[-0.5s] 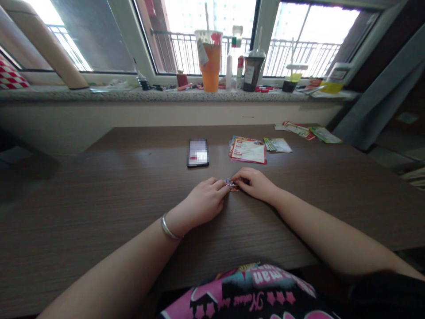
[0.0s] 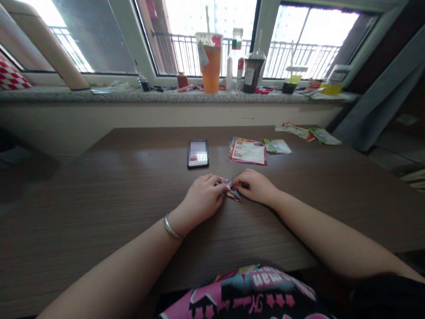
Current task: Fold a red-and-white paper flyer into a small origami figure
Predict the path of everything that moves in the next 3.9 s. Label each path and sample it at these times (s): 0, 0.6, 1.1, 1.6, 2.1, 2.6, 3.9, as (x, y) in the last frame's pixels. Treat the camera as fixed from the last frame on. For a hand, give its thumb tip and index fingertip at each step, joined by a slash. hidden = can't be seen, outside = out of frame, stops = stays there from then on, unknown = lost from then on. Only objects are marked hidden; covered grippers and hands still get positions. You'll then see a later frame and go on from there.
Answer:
right hand: (237, 187)/(232, 188) (239, 189)/(231, 188) (233, 196)/(230, 193) (230, 197)/(231, 194) (230, 192)/(231, 193) stops

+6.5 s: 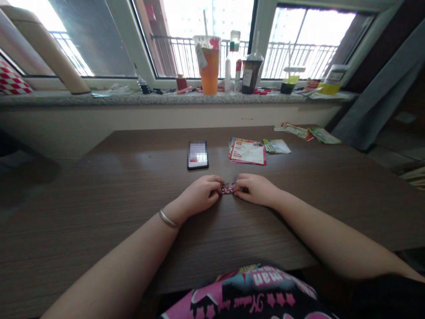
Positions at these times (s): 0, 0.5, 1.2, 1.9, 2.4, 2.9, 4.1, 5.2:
left hand: (216, 193)/(223, 197) (221, 194)/(227, 189) (224, 194)/(226, 193) (223, 190)/(225, 191) (223, 188)/(224, 190) (222, 190)/(225, 188) (224, 192)/(222, 194) (220, 191)/(217, 194)
right hand: (236, 194)/(236, 194) (234, 193)/(232, 191) (234, 192)/(232, 193) (233, 189)/(232, 190) (232, 186)/(231, 187) (231, 187)/(228, 187) (233, 192)/(232, 190) (234, 191)/(235, 190)

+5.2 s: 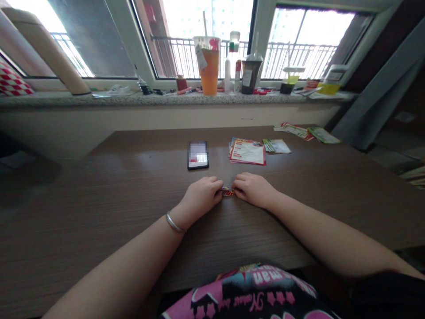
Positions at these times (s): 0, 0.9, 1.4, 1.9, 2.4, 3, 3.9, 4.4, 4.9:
left hand: (220, 191)/(217, 194) (219, 191)/(216, 194) (219, 189)/(221, 189) (224, 191)/(226, 191) (226, 192)/(229, 191) (225, 194)/(228, 194) (226, 194)/(227, 195) (225, 194)/(229, 194) (226, 197)/(231, 192)

